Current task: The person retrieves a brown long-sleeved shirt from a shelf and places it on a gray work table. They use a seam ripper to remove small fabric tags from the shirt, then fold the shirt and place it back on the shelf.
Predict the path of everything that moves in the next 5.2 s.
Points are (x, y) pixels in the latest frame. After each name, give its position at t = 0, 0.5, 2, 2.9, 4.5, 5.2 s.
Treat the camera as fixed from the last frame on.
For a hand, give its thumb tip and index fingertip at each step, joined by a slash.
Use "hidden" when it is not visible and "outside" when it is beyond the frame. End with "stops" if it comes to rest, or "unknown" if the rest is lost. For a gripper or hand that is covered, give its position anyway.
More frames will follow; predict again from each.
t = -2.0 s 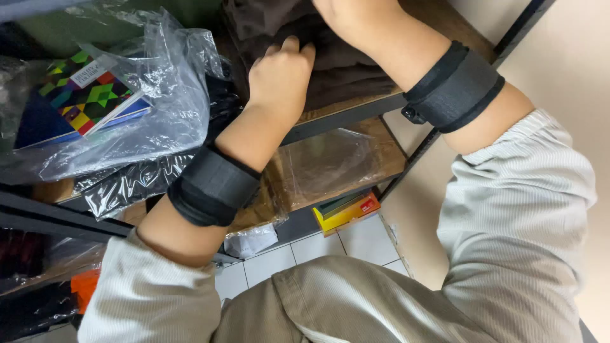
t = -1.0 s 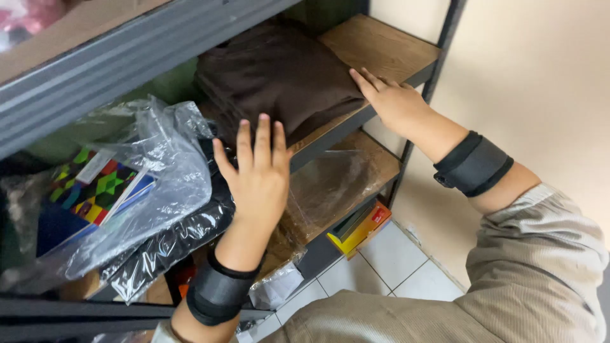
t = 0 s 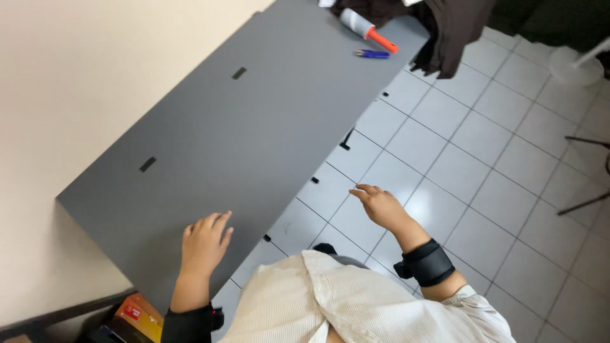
brown shirt: hidden hidden hidden outside outside (424, 84)
white cardboard folding board: hidden (380, 4) (332, 71) (332, 71) (327, 44) outside
left hand: (228, 232)/(226, 217) (250, 220)/(245, 208) (344, 82)/(345, 58) (343, 64)/(345, 38) (365, 20)/outside (380, 109)/(378, 111)
right hand: (367, 199)/(352, 189) (401, 174)/(389, 164) (385, 35)/(375, 34) outside outside (519, 19)/(521, 17)

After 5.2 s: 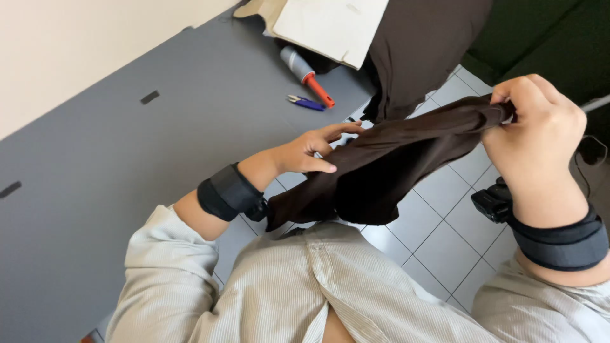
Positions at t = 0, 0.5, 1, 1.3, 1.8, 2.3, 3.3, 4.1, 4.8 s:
brown shirt: (391, 162) (264, 154) (212, 183) (139, 115) (172, 156) (166, 160) (154, 179) (157, 191) (173, 175)
blue thread snips: (306, 102) (306, 102) (306, 102) (306, 102) (306, 102) (306, 102) (213, 80) (229, 88) (14, 94)
left hand: (335, 172)/(333, 172) (172, 165)/(156, 142) (69, 258)/(54, 249) outside (104, 192)/(96, 197) (180, 194)/(156, 175) (176, 170)/(156, 160) (162, 158)/(158, 159) (178, 138)/(174, 139)
right hand: (498, 104)/(503, 105) (345, 107)/(342, 82) (344, 65)/(324, 53) outside (233, 92)/(233, 82) (246, 154)/(229, 133) (271, 118)/(263, 104) (275, 125)/(268, 110) (214, 136)/(206, 118)

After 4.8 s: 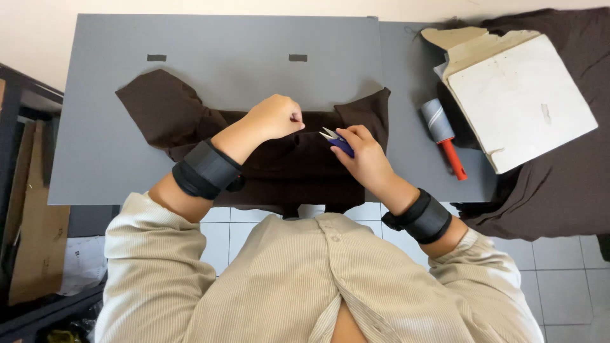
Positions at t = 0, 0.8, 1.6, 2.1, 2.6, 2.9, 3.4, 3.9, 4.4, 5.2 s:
blue thread snips: (337, 142) (318, 132) (321, 137) (317, 136) (334, 125) (328, 116) (344, 124) (341, 125) (322, 144) (311, 130)
left hand: (301, 126)/(298, 124) (308, 117)/(307, 118) (312, 116)/(308, 115) (314, 113)/(308, 113) (316, 108)/(311, 106) (313, 106)/(308, 104) (310, 102)/(307, 104) (317, 106)/(312, 109) (315, 102)/(313, 103) (311, 100)/(309, 101)
right hand: (334, 149)/(339, 130) (320, 139)/(326, 125) (322, 142)/(329, 128) (319, 142)/(325, 127) (311, 136)/(337, 125) (309, 125)/(329, 115) (328, 129)/(342, 127) (325, 136)/(339, 127) (320, 151)/(325, 132) (308, 132)/(316, 117)

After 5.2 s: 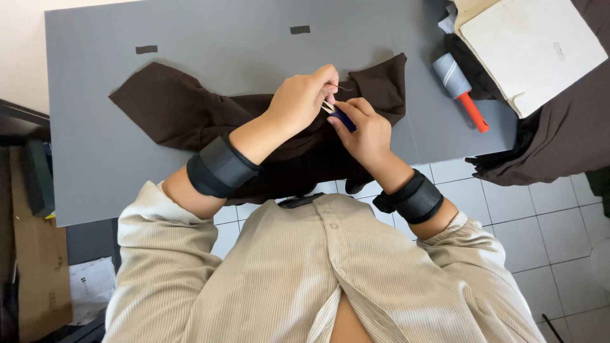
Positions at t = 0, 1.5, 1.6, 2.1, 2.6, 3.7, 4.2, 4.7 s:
brown shirt: (286, 148) (285, 123) (285, 123) (285, 123) (285, 123) (285, 123) (308, 123) (310, 115)
blue thread snips: (339, 115) (369, 107) (372, 102) (378, 66) outside (453, 46) (399, 120) (434, 67)
left hand: (333, 84)/(331, 85) (351, 116)/(355, 110) (355, 111)/(360, 105) (373, 87)/(376, 63) (284, 120)/(281, 108) (269, 144)/(253, 107) (267, 141)/(254, 118) (266, 141)/(259, 128)
right hand: (330, 119)/(337, 102) (358, 115)/(349, 122) (359, 113)/(352, 118) (371, 80)/(365, 82) outside (454, 54)/(441, 39) (395, 135)/(393, 114) (419, 80)/(426, 70)

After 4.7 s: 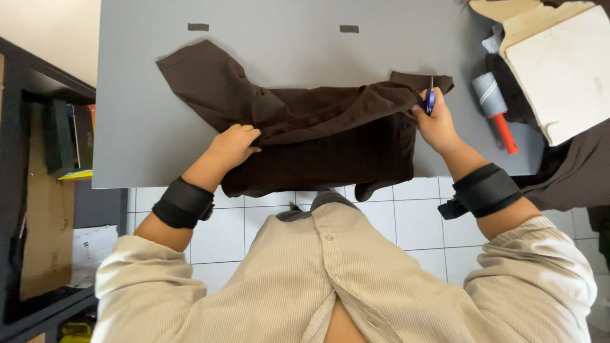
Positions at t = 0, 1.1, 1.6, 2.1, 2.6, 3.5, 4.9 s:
brown shirt: (305, 129) (306, 81) (303, 92) (304, 98) (306, 98) (319, 98) (295, 81)
blue thread snips: (430, 98) (371, 145) (389, 121) (367, 190) (387, 186) (483, 162) (396, 152)
left hand: (258, 150)/(254, 136) (255, 154)/(250, 128) (255, 143)/(242, 121) (256, 142)/(243, 121) (255, 142)/(241, 121) (255, 136)/(243, 116) (355, 147)/(358, 138)
right hand: (414, 109)/(422, 99) (382, 153)/(366, 135) (385, 124)/(391, 119) (362, 179)/(369, 182) (378, 174)/(380, 176) (460, 148)/(471, 153) (390, 156)/(390, 143)

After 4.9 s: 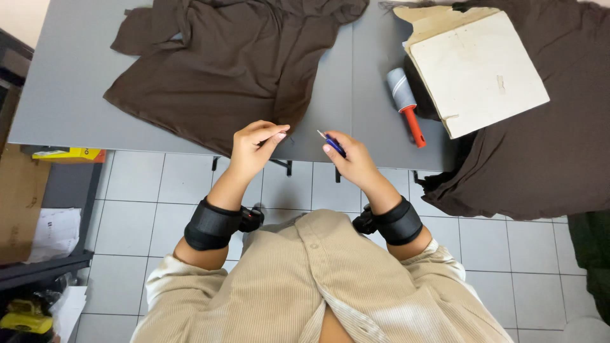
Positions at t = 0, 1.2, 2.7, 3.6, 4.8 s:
brown shirt: (234, 67) (225, 80) stops
blue thread snips: (333, 144) (314, 153) (300, 145) stops
left hand: (284, 135)/(288, 126) (279, 119)/(287, 119) (291, 124)/(296, 121) (289, 123)/(296, 120) (281, 119)/(291, 119)
right hand: (325, 148)/(327, 135) (305, 158)/(307, 145) (289, 146)/(297, 135) (283, 151)/(291, 139) (289, 151)/(296, 141)

